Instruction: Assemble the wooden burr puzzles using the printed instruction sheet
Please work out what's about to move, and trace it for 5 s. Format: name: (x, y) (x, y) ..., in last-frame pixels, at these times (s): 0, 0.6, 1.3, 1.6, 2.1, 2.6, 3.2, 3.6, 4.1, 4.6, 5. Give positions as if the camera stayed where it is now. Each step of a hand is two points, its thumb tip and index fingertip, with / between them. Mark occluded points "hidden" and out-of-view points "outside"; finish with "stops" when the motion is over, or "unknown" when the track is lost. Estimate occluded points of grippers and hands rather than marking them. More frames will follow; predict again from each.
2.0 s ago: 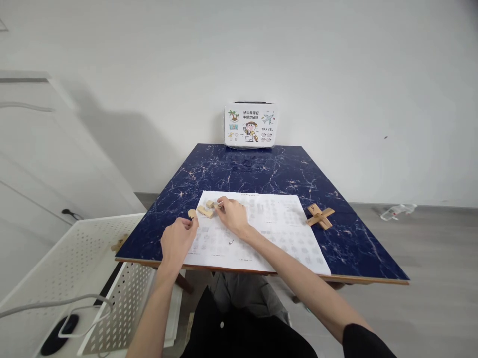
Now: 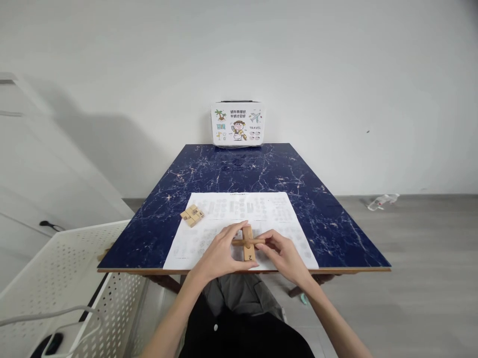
brown wooden slat with C-shaped notch: (249, 247) (250, 248) (254, 247) (254, 247) (253, 246) (208, 205) (206, 211) stops
brown wooden slat with central slot: (248, 240) (253, 241) (255, 252) (255, 252) (252, 239) (252, 238) (239, 229) (232, 229) (229, 228) (232, 229) (216, 208)
brown wooden slat with L-shaped notch: (247, 242) (252, 243) (257, 245) (257, 244) (256, 243) (255, 237) (243, 228) (237, 227) (238, 224) (243, 224) (258, 213)
left hand: (255, 265)/(249, 223) (258, 265)/(252, 226) (262, 265)/(262, 227) (265, 267)/(262, 227) (260, 265)/(253, 222) (221, 214)/(207, 194) (217, 218)/(211, 199) (241, 250)/(236, 210) (236, 244)/(231, 210) (236, 244)/(230, 209) (225, 219)/(211, 194)
right hand: (259, 244)/(257, 244) (261, 245)/(260, 248) (266, 243)/(265, 248) (269, 241)/(269, 251) (270, 243)/(268, 249) (268, 235)/(268, 246) (254, 224)/(254, 235) (248, 222)/(249, 235) (250, 219)/(251, 232) (260, 217)/(262, 231) (271, 211)/(272, 223)

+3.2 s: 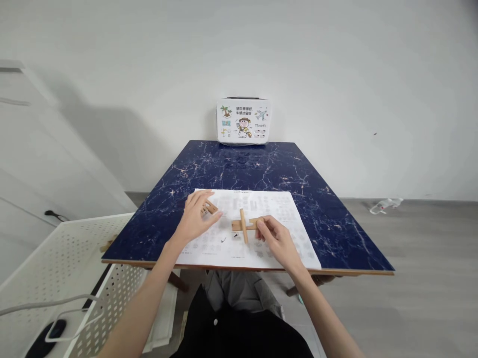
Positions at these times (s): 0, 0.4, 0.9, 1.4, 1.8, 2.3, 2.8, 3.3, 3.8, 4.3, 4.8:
brown wooden slat with central slot: (243, 226) (237, 225) (234, 225) (237, 225) (220, 204) (212, 202) stops
brown wooden slat with L-shaped notch: (248, 225) (242, 223) (243, 221) (248, 221) (263, 211) (238, 193) (219, 197) stops
left hand: (221, 214)/(216, 195) (245, 246)/(241, 206) (240, 240)/(236, 207) (240, 240)/(236, 205) (229, 215)/(216, 190) (224, 206)/(209, 198) (219, 212)/(208, 196) (191, 232)/(186, 234) (187, 235)/(181, 237) stops
right hand: (259, 221)/(258, 232) (253, 219)/(253, 232) (255, 216)/(255, 229) (265, 214)/(267, 228) (277, 209)/(276, 221) (244, 193)/(244, 195) (225, 198)/(226, 199) (265, 224)/(264, 229) (279, 229)/(279, 236) stops

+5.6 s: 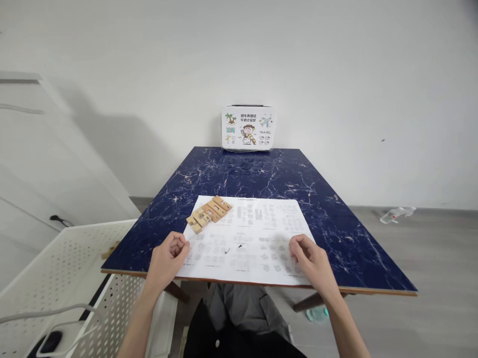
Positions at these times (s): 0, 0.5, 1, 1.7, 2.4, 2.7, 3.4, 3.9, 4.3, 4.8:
light notched wooden puzzle block: (193, 225) (193, 225) (193, 225) (193, 225) (194, 224) (195, 223) (262, 254) (260, 249) (253, 247) (252, 247)
light notched wooden puzzle block: (199, 220) (199, 220) (199, 220) (199, 220) (201, 216) (199, 217) (273, 248) stops
light notched wooden puzzle block: (205, 216) (205, 216) (205, 216) (205, 216) (205, 213) (204, 214) (276, 248) stops
left hand: (190, 244)/(184, 246) (190, 244)/(184, 245) (190, 244)/(184, 246) (190, 241)/(184, 244) (209, 221)/(199, 207) (208, 221)/(196, 208) (281, 267)/(277, 234) (262, 264)/(260, 241) (254, 259)/(255, 234) (255, 260)/(256, 231)
right hand: (292, 241)/(294, 253) (294, 241)/(296, 255) (292, 243)/(305, 257) (293, 242)/(304, 256) (293, 240)/(305, 255) (293, 240)/(305, 255) (293, 239)/(304, 253) (282, 248)/(285, 251) (282, 248)/(281, 249) (278, 262)/(276, 249)

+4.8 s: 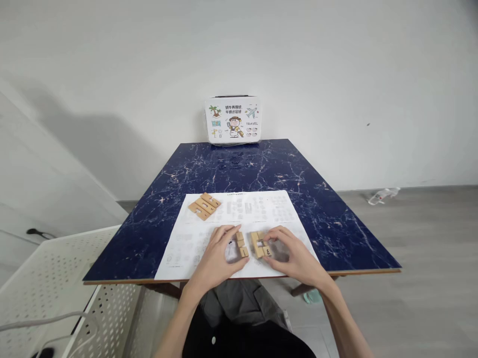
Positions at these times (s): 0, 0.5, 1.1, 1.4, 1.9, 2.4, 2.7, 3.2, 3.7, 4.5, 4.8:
light notched wooden puzzle block: (241, 245) (242, 244) (240, 246) (241, 250) (241, 251) (241, 252) (241, 253) (241, 257) (236, 248) stops
light notched wooden puzzle block: (257, 246) (257, 246) (257, 246) (257, 246) hidden hidden hidden hidden (255, 247) (255, 238) (247, 240)
light notched wooden puzzle block: (264, 244) (264, 242) (256, 237) (246, 241) (238, 243) (237, 245) (237, 245) (237, 243) (234, 235) stops
left hand: (245, 257)/(244, 228) (246, 256)/(242, 232) (246, 256)/(240, 229) (247, 258)/(241, 230) (248, 261)/(241, 232) (247, 261)/(241, 233) (248, 262)/(241, 234) (246, 266)/(241, 236) (243, 256)/(232, 228) stops
right hand: (267, 256)/(264, 244) (265, 254)/(265, 246) (267, 241)/(258, 238) (256, 241)/(251, 240) (249, 245)/(246, 240) (250, 244)/(248, 246) (250, 244)/(249, 245) (247, 235)/(253, 251) (259, 242)/(262, 242) (255, 246)/(253, 243) (248, 249)/(246, 240)

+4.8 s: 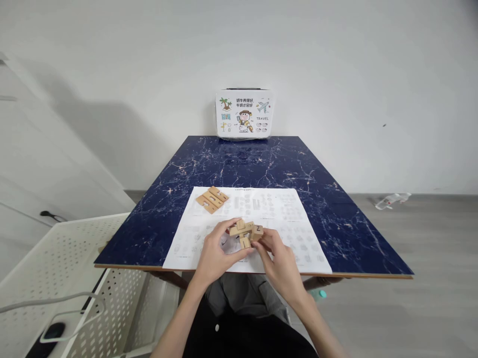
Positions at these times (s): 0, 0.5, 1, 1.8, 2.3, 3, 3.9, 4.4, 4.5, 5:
light notched wooden puzzle block: (244, 241) (246, 245) (249, 247) (249, 250) (250, 249) (267, 227) (295, 195) stops
light notched wooden puzzle block: (256, 234) (251, 238) (252, 240) (256, 240) (254, 242) (269, 221) (296, 193) stops
light notched wooden puzzle block: (240, 229) (240, 233) (242, 234) (247, 239) (248, 239) (267, 219) (294, 192) stops
brown wooden slat with C-shaped notch: (207, 203) (207, 203) (207, 203) (207, 203) (207, 203) (207, 203) (207, 203) (207, 203) (207, 203) (216, 198)
left hand: (250, 247)/(241, 221) (253, 252)/(244, 226) (255, 254)/(248, 227) (255, 261)/(250, 228) (256, 260)/(252, 226) (253, 251)/(245, 220) (246, 241)/(248, 233) (244, 238)/(246, 231) (239, 233)/(240, 223) (226, 199)/(217, 187)
right hand: (257, 243)/(254, 234) (262, 251)/(247, 225) (259, 243)/(247, 232) (259, 241)/(252, 240) (260, 237)/(255, 246) (278, 216)/(272, 222) (284, 225)/(283, 232) (277, 231)/(277, 241) stops

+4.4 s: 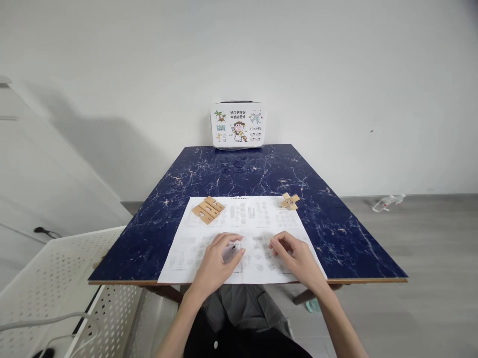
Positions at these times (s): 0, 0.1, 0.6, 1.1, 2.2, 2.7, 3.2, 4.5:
brown wooden slat with C-shaped notch: (203, 214) (203, 214) (213, 208) (216, 232) (198, 243) (201, 235) stops
brown wooden slat with central slot: (208, 209) (208, 209) (216, 205) (221, 229) (212, 236) (216, 237) (226, 242) (225, 249)
brown wooden slat with L-shaped notch: (214, 205) (214, 205) (220, 203) (227, 226) (235, 235) (239, 242) (242, 234) (242, 250)
left hand: (240, 248)/(243, 240) (236, 243)/(237, 233) (223, 209)/(214, 197) (230, 239)/(225, 213) (210, 250)/(206, 222) (220, 251)/(215, 221) (230, 257)/(219, 225) (229, 272)/(221, 229)
right hand: (272, 240)/(273, 249) (272, 239)/(273, 249) (273, 238)/(273, 247) (272, 238)/(273, 248) (240, 250)/(239, 238) (235, 254)/(242, 245) (245, 244)/(245, 236) (250, 246)/(242, 248)

